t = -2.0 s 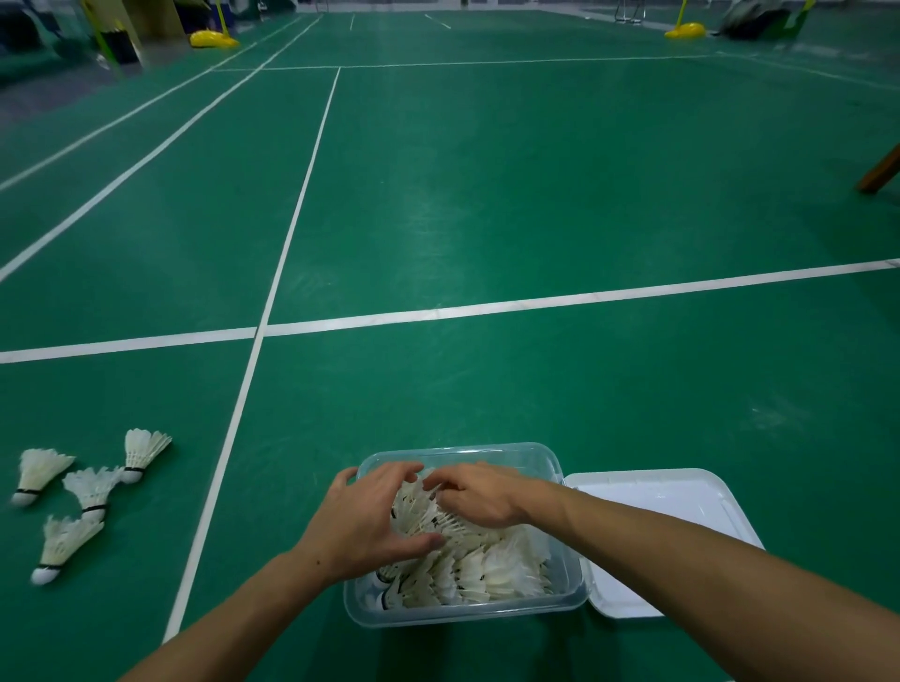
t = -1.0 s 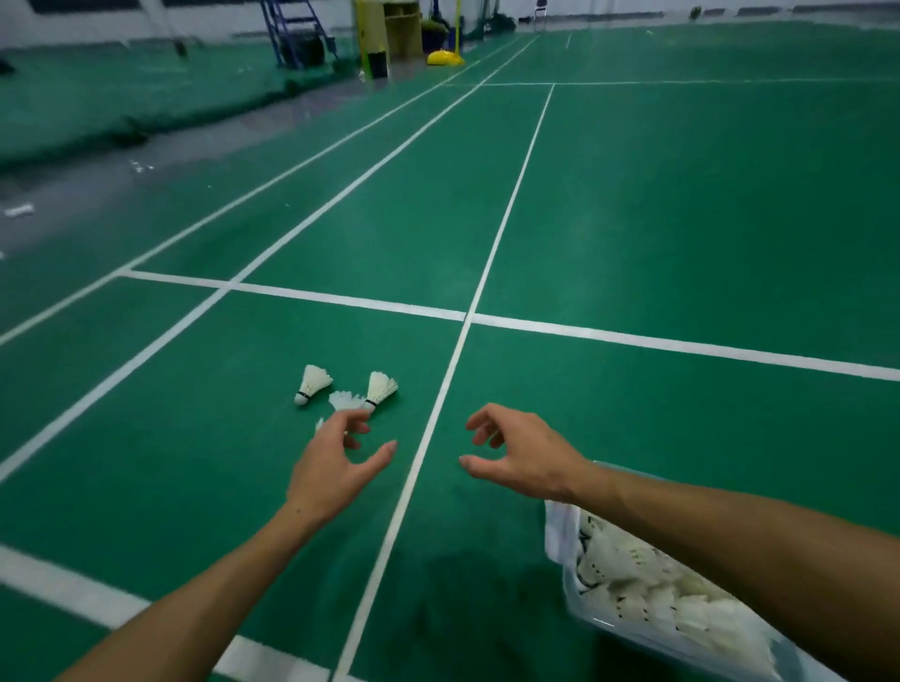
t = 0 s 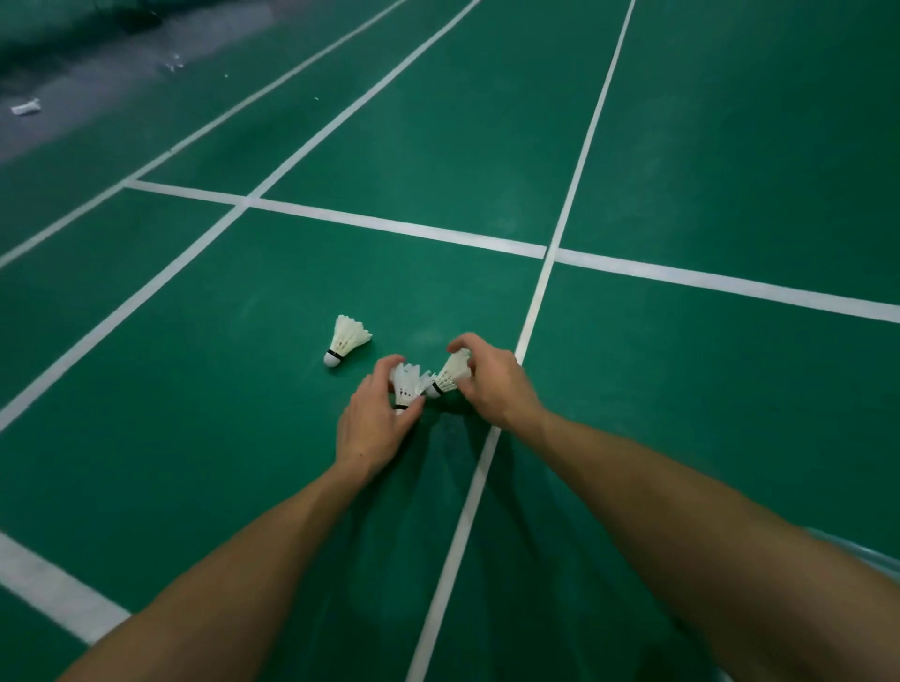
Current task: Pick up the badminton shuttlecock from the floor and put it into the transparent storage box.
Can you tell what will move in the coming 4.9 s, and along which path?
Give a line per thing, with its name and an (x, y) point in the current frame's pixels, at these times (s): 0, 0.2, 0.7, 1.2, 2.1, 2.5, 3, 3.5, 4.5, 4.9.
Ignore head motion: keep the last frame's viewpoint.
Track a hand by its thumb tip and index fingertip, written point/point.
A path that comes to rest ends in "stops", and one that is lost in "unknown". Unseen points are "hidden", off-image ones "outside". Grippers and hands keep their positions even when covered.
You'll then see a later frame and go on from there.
bluish-white shuttlecock: (408, 385) (449, 405) outside outside outside outside outside outside outside outside
white feather shuttlecock: (450, 374) (500, 396) outside outside outside outside outside outside stops
left hand: (423, 400)/(403, 362) (463, 424)/(454, 381) outside outside outside outside outside outside outside outside
right hand: (468, 376)/(452, 348) (518, 411)/(516, 351) outside outside outside outside outside outside outside outside

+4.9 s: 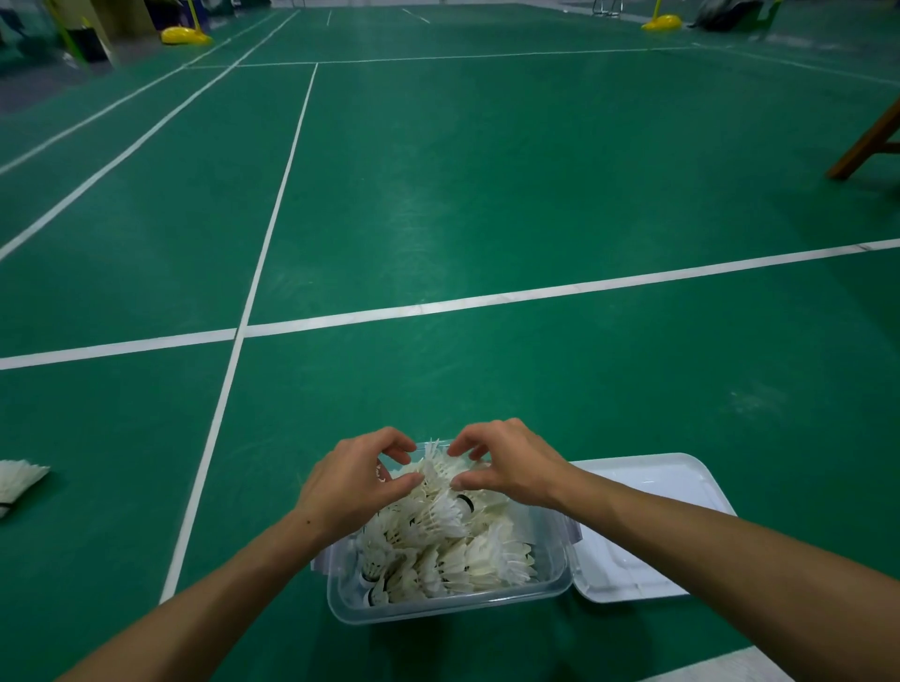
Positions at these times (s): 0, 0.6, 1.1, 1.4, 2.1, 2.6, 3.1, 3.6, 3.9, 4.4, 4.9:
bluish-white shuttlecock: (440, 467) (439, 466) (439, 466) (439, 466) (439, 466) (439, 466) (451, 451) (462, 438) (468, 453) (450, 464) (449, 465)
left hand: (426, 473)/(416, 446) (428, 467)/(412, 435) (425, 462)/(411, 439) (427, 463)/(415, 442) (451, 487)/(431, 437) (488, 490)/(453, 395) (497, 508)/(461, 377) (447, 502)/(414, 398) (449, 522)/(423, 447) (456, 520)/(435, 449) (452, 521)/(437, 455)
right hand: (447, 484)/(450, 450) (441, 490)/(443, 454) (482, 475)/(469, 453) (496, 478)/(484, 459) (487, 508)/(489, 491) (443, 446)/(444, 446) (443, 472)/(436, 472) (483, 424)/(485, 432) (483, 439)/(484, 444) (463, 463)/(463, 463) (464, 461)/(458, 458)

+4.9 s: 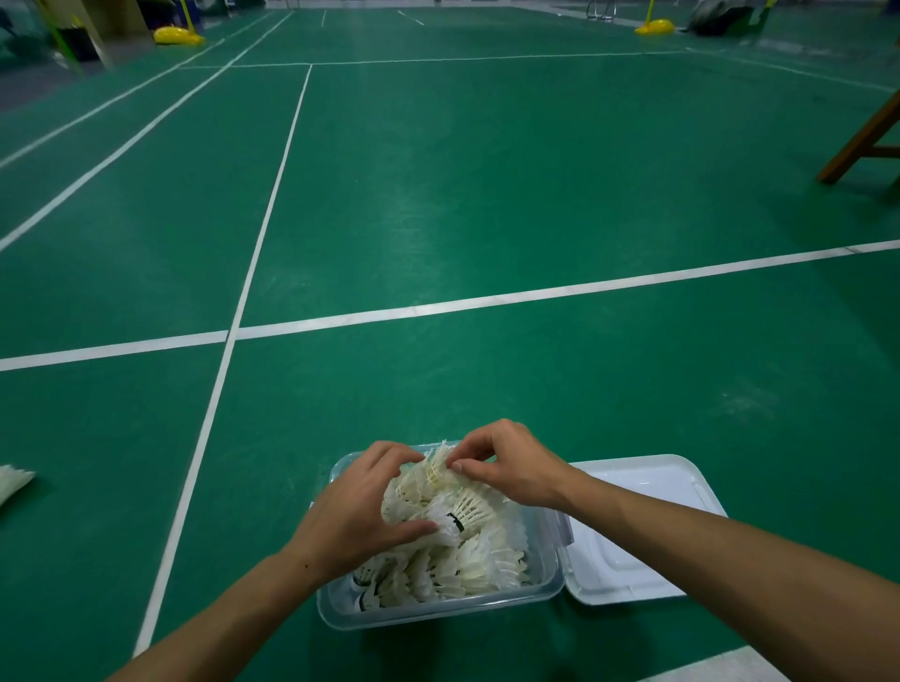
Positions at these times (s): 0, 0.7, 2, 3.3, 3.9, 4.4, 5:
white feather shuttlecock: (13, 481) (13, 481) (177, 403) (502, 437) (476, 458) (476, 466) (486, 471)
left hand: (442, 525)/(427, 459) (77, 480)/(50, 445) (170, 437)/(158, 430) (451, 480)/(449, 437) (459, 481)/(453, 447) (471, 485)/(462, 458) (479, 511)/(464, 457)
right hand: (456, 464)/(450, 461) (183, 442)/(201, 418) (218, 416)/(229, 389) (515, 449)/(515, 412) (484, 472)/(488, 426) (487, 466)/(510, 461) (492, 481)/(494, 434)

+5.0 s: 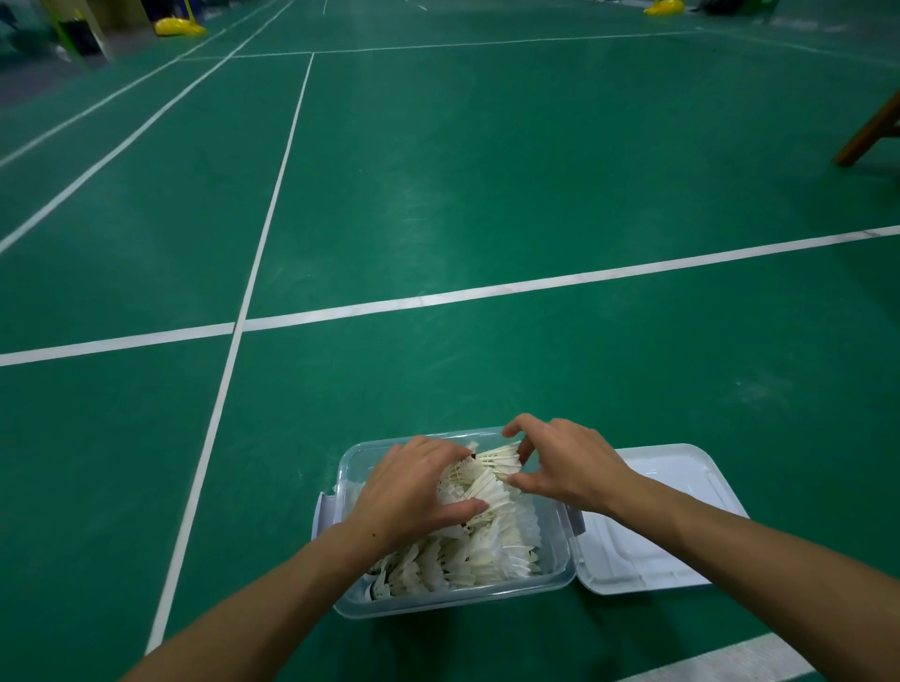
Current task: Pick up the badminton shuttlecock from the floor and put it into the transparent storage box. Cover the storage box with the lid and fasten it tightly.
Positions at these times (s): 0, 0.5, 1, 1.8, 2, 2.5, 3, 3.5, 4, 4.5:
white plastic box lid: (658, 518) (658, 518) (658, 518) (658, 518) (658, 518) (630, 519) (662, 435) (477, 318) (380, 345) (400, 356)
left hand: (488, 501)/(472, 447) (488, 498)/(475, 446) (446, 474)/(429, 433) (586, 489)/(563, 451) (626, 489)/(597, 451) (639, 495)/(618, 460) (598, 465)/(579, 429) (385, 334)/(375, 326) (244, 345)/(271, 345) (267, 355)/(273, 370)
right hand: (501, 471)/(503, 424) (506, 472)/(505, 434) (506, 475)/(495, 433) (682, 477)/(686, 455) (722, 497)/(733, 478) (755, 532)/(745, 484) (797, 463)/(785, 434) (590, 322)/(582, 291) (474, 337)/(468, 308) (515, 315)/(497, 339)

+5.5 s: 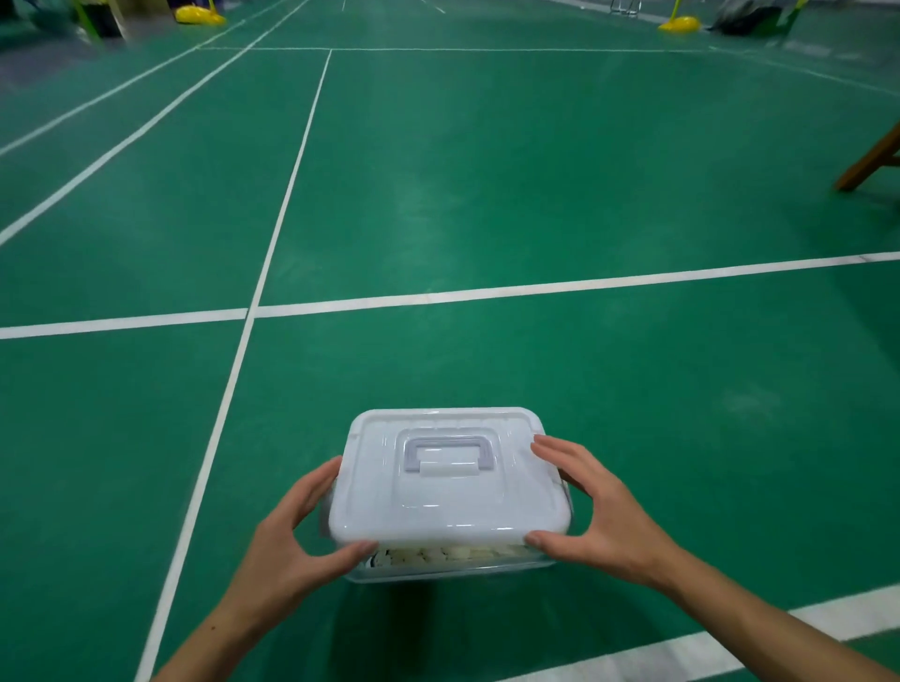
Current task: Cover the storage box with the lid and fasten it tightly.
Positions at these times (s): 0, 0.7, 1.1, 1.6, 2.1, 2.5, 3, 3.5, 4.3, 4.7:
white plastic box lid: (449, 474) (450, 499) (451, 497) (452, 496) (450, 497) (451, 497) (450, 497) (443, 494) (437, 495) (437, 486)
left hand: (374, 557)/(347, 464) (368, 509)/(348, 453) (364, 488)/(351, 446) (363, 490)/(319, 459) (364, 488)/(351, 479) (363, 488)/(347, 467) (361, 486)/(349, 473) (353, 490)/(340, 469) (350, 492)/(336, 539) (353, 478)/(339, 519)
right hand: (528, 537)/(532, 446) (544, 483)/(534, 445) (539, 482)/(537, 441) (538, 480)/(564, 445) (543, 479)/(540, 480) (542, 476)/(542, 462) (545, 476)/(548, 446) (537, 471)/(537, 449) (527, 468)/(525, 493) (532, 467)/(526, 452)

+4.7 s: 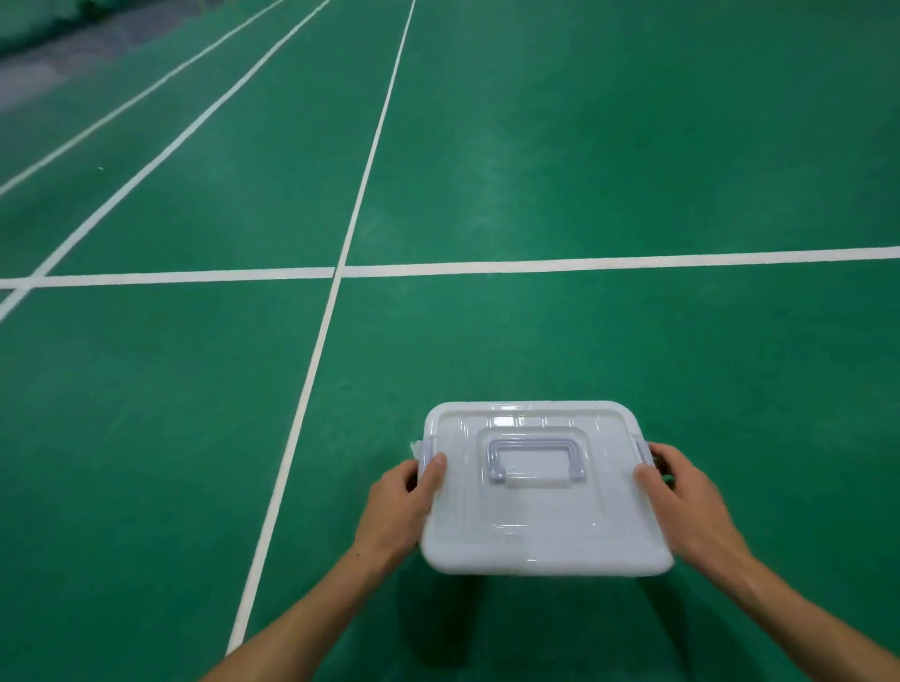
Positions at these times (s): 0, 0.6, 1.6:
white plastic box lid: (540, 485) (520, 481) (519, 483)
transparent storage box: (540, 516) (519, 512) (519, 514)
left hand: (443, 460)/(426, 499) (426, 451)/(412, 479) (402, 459)/(388, 507)
right hand: (638, 470)/(632, 453) (618, 467)/(610, 453) (619, 461)/(614, 443)

